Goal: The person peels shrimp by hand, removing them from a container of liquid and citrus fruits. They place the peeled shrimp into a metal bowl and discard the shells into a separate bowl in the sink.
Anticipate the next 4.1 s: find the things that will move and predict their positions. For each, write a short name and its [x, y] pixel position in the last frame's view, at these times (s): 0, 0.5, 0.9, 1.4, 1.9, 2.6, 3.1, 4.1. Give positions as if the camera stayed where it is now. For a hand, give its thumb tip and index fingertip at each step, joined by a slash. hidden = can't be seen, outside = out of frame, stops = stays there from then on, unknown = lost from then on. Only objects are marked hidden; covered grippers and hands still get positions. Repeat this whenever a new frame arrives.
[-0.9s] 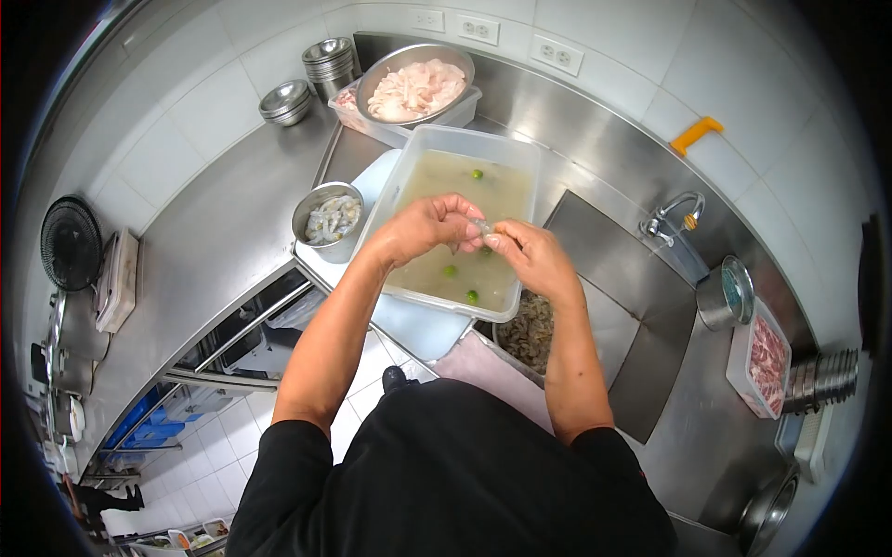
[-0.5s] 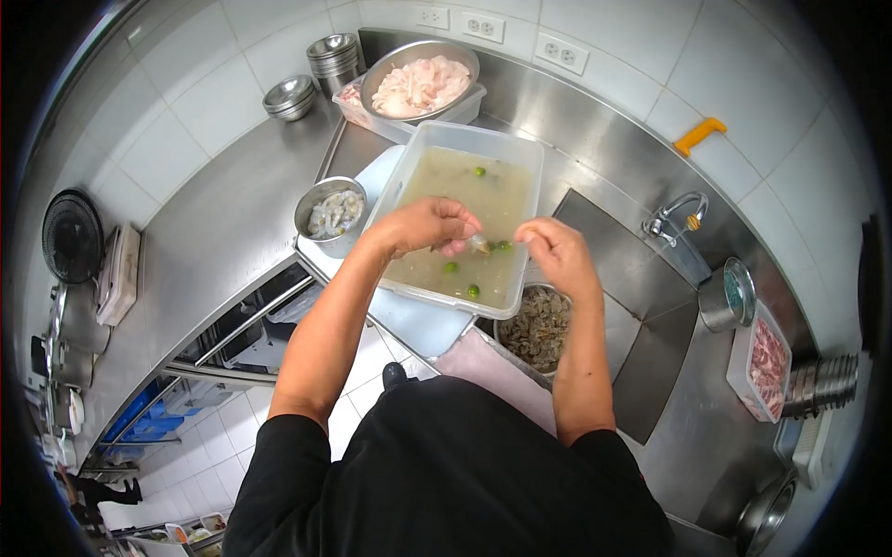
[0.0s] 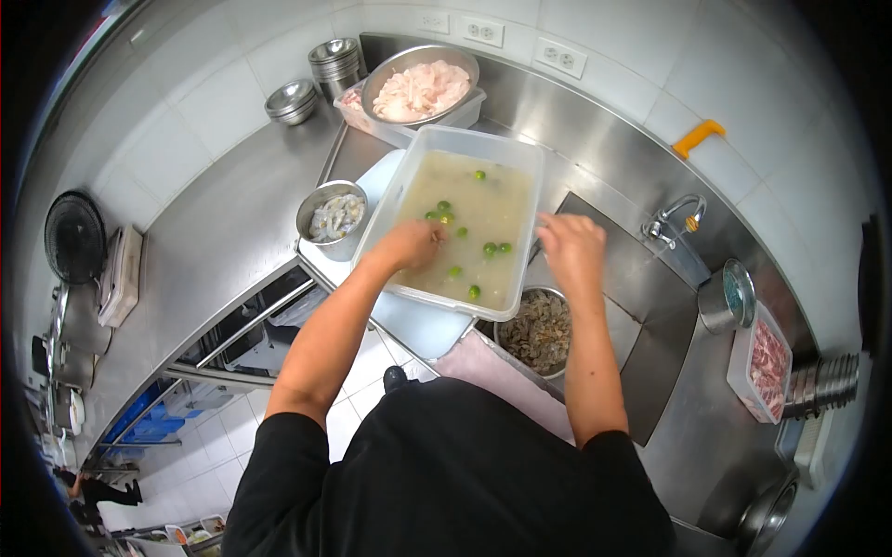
raw grey shrimp: [460, 236] [445, 229] [453, 226] [459, 210] [458, 220] [392, 195] hidden hidden
left hand: [431, 248]/[434, 243] [439, 229]/[439, 234] [444, 232]/[446, 227] [444, 215]/[451, 205] [455, 224]/[451, 214] [388, 185]/[388, 179] [408, 268]/[408, 260] [454, 215]/[453, 211]
right hand: [543, 238]/[543, 225] [456, 233]/[452, 226] [464, 232]/[455, 230] [477, 223]/[458, 213] [465, 228]/[471, 235] [527, 235]/[524, 232] [463, 268]/[464, 258] [456, 222]/[463, 221]

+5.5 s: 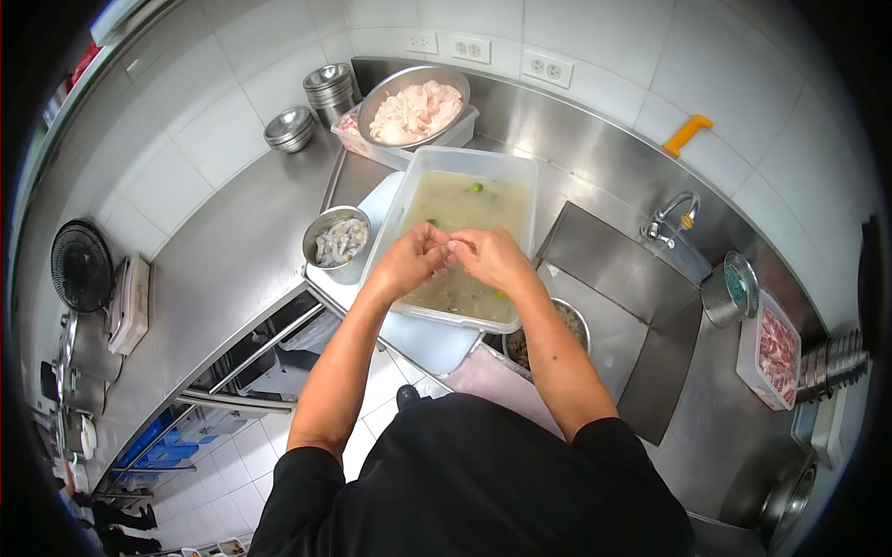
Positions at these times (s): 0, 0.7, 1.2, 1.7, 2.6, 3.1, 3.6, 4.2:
raw grey shrimp: [449, 249] [452, 233] [457, 232] [451, 239] hidden hidden hidden hidden
left hand: [445, 245]/[442, 242] [439, 237]/[443, 227] [457, 240]/[452, 224] [441, 225]/[442, 225] [451, 300]/[436, 290] [442, 251]/[439, 249] [454, 244]/[452, 240] [449, 242]/[446, 246]
right hand: [455, 247]/[454, 244] [466, 239]/[458, 235] [464, 235]/[465, 239] [463, 247]/[469, 255] [490, 273]/[492, 271] [457, 251]/[459, 239] [465, 243]/[468, 231] [510, 257]/[506, 251]

